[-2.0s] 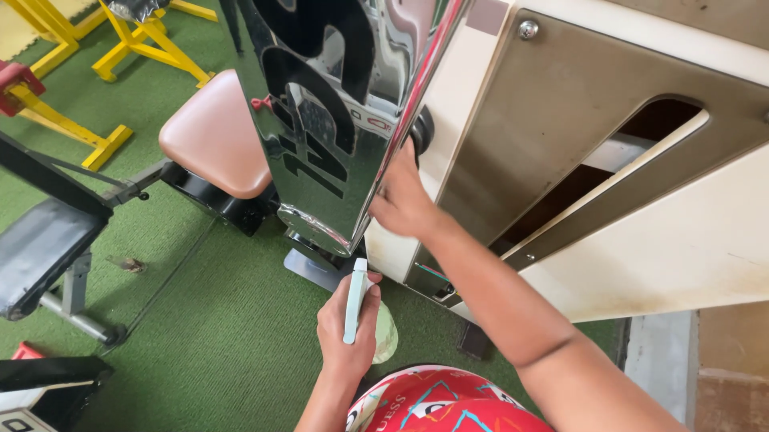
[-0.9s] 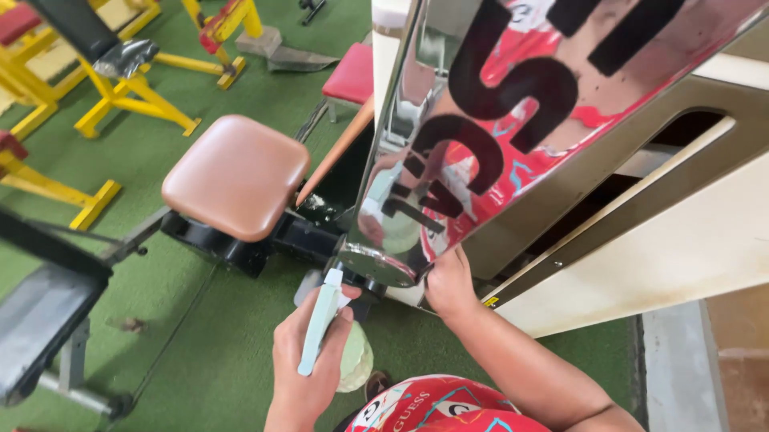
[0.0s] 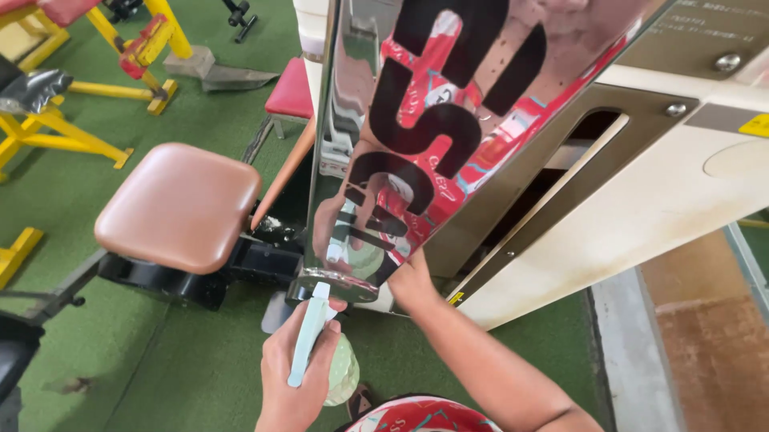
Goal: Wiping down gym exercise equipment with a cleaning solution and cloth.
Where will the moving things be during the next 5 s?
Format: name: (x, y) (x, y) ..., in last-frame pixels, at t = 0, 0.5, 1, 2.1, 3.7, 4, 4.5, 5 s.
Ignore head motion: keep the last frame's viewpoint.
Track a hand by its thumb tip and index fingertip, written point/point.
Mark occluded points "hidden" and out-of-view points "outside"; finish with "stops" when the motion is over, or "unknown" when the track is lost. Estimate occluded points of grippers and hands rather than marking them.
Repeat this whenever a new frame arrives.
pale green spray bottle: (327, 352) (340, 364) (316, 346) (203, 366) (252, 381) (255, 371) (254, 373) (235, 350)
gray, navy and red cleaning cloth: hidden hidden (427, 285) (337, 290) (582, 128) (458, 232) (421, 135) (403, 173)
left hand: (333, 324)/(337, 308) (348, 338)/(344, 317) (322, 330)/(322, 310) (224, 353)/(251, 343) (264, 365)/(285, 342) (269, 352)/(286, 333) (263, 355)/(282, 333) (247, 335)/(269, 316)
right hand: (374, 244)/(370, 227) (380, 214)/(354, 218) (400, 322)/(406, 290) (326, 303)/(330, 280) (536, 101)/(561, 61) (382, 227)/(387, 200) (362, 196)/(415, 87) unknown

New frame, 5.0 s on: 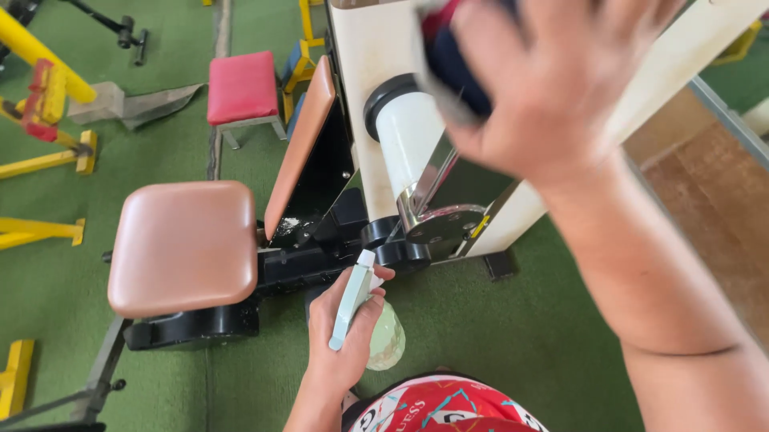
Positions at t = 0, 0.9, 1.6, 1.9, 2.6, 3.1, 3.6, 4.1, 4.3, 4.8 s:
pale green spray bottle: (370, 318) (317, 317) (337, 304) (356, 297) (386, 303) (387, 308) (395, 308) (398, 310) (394, 308) (390, 310)
gray, navy and red cleaning cloth: (463, 90) (427, 149) (417, 240) (431, 241) (515, 181) (508, 196) (501, 212) (385, 132) (359, 180) (409, 105)
left hand: (375, 300)/(383, 277) (330, 305)/(347, 283) (350, 288)/(367, 271) (367, 280)/(381, 261) (389, 288)/(398, 263) (388, 290)/(394, 264) (398, 291)/(400, 268) (402, 288)/(404, 271) (396, 288)/(397, 270) (392, 288)/(394, 270)

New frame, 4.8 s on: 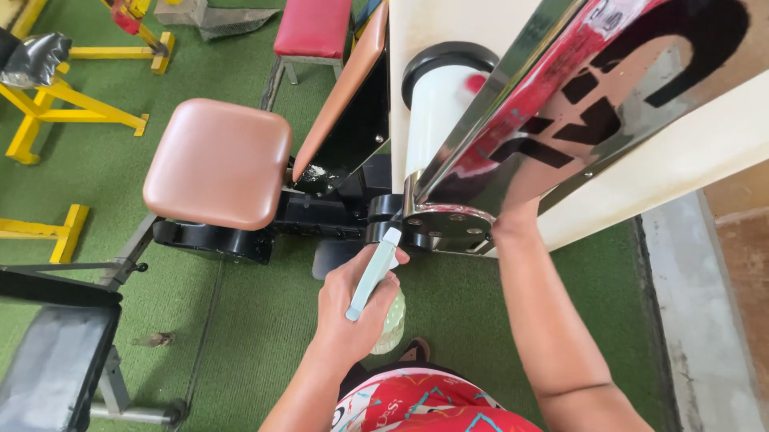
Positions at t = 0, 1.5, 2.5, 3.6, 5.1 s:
pale green spray bottle: (381, 300) (305, 291) (406, 289) (427, 269) (334, 300)
gray, navy and red cleaning cloth: (477, 84) (372, 241) (414, 212) hidden (416, 219)
left hand: (390, 278)/(399, 260) (318, 278)/(335, 258) (415, 278)/(423, 260) (433, 257)/(436, 241) (346, 293)/(365, 279)
right hand: (502, 135)/(479, 107) (353, 267)/(359, 244) (433, 188)/(410, 201) (481, 201)/(438, 206) (407, 246)/(414, 217)

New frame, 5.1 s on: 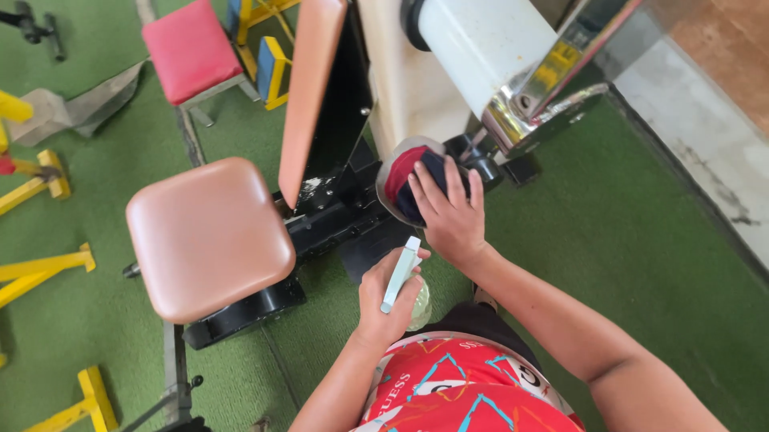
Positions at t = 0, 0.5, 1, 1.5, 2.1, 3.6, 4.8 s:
pale green spray bottle: (408, 290) (428, 268) (455, 247) (466, 230) (445, 237) (388, 261) (427, 208)
gray, navy and red cleaning cloth: (419, 180) (502, 205) (425, 157) (416, 172) (481, 205) (463, 192) (436, 189)
left hand: (415, 278)/(421, 255) (435, 259)/(441, 234) (462, 240)/(464, 219) (471, 225)/(468, 203) (447, 224)/(447, 202) (397, 252)/(409, 231) (433, 210)/(445, 187)
right hand: (426, 207)/(417, 179) (445, 222)/(440, 211) (461, 151)/(454, 136) (428, 130)/(408, 156) (485, 182)/(460, 178) (467, 211)/(460, 186) (493, 189)/(464, 194)

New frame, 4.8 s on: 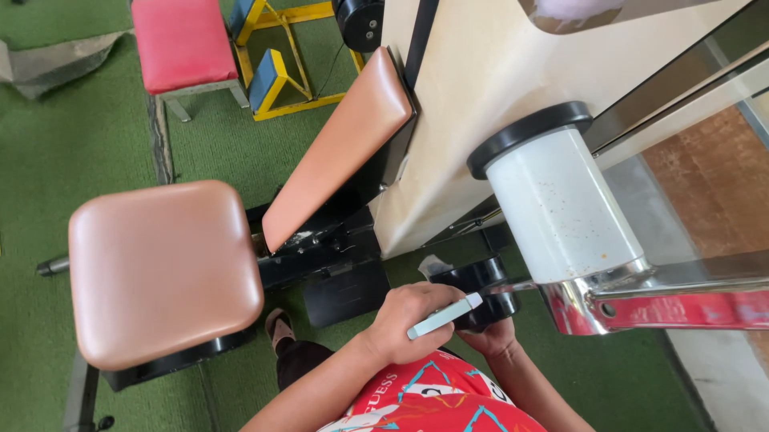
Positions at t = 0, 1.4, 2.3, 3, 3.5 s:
pale green spray bottle: (440, 322) (391, 236) (425, 232) (410, 217) (401, 208)
gray, navy and red cleaning cloth: (437, 268) (511, 229) (475, 238) (475, 215) (476, 194)
left hand: (447, 326)/(464, 303) (407, 233)/(426, 221) (439, 224)/(455, 216) (422, 209)/(437, 200) (413, 200)/(430, 191)
right hand: (495, 284)/(464, 282) (484, 234)/(489, 223) (483, 229)/(460, 209) (504, 208)/(492, 202) (449, 199)/(480, 179)

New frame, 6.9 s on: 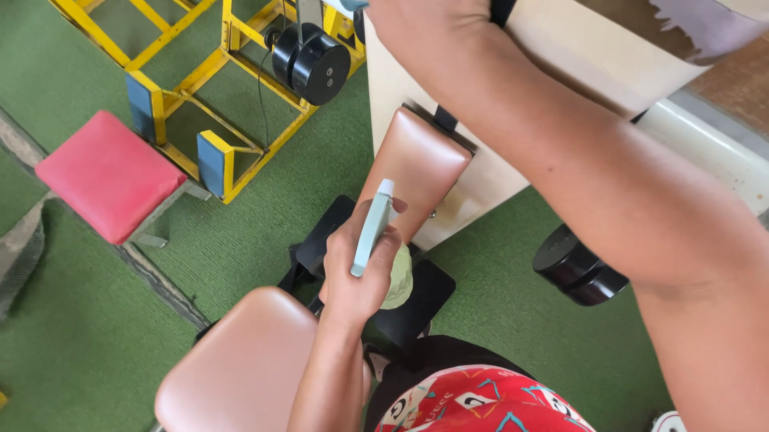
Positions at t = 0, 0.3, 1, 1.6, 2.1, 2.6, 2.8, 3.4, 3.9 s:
pale green spray bottle: (384, 252) (380, 248) (346, 271) (321, 309) (291, 311) (273, 333) (282, 336) (327, 310) (371, 287)
gray, navy and red cleaning cloth: (358, 12) (342, 40) (404, 228) (378, 166) (373, 233) (360, 197) (344, 233) (387, 248) (454, 216)
left hand: (390, 238)/(395, 208) (384, 233)/(391, 204) (350, 253)/(354, 231) (325, 291)/(334, 267) (296, 296)/(307, 275) (277, 324)/(285, 299) (286, 327)/(296, 305) (332, 303)/(340, 281) (376, 278)/(386, 256)
right hand: (413, 6)/(416, 12) (360, 38)/(356, 12) (398, 246)/(374, 223) (360, 185)/(352, 147) (373, 247)/(356, 218) (350, 208)/(344, 177) (334, 244)/(329, 217) (380, 262)/(383, 238) (429, 221)/(422, 205)

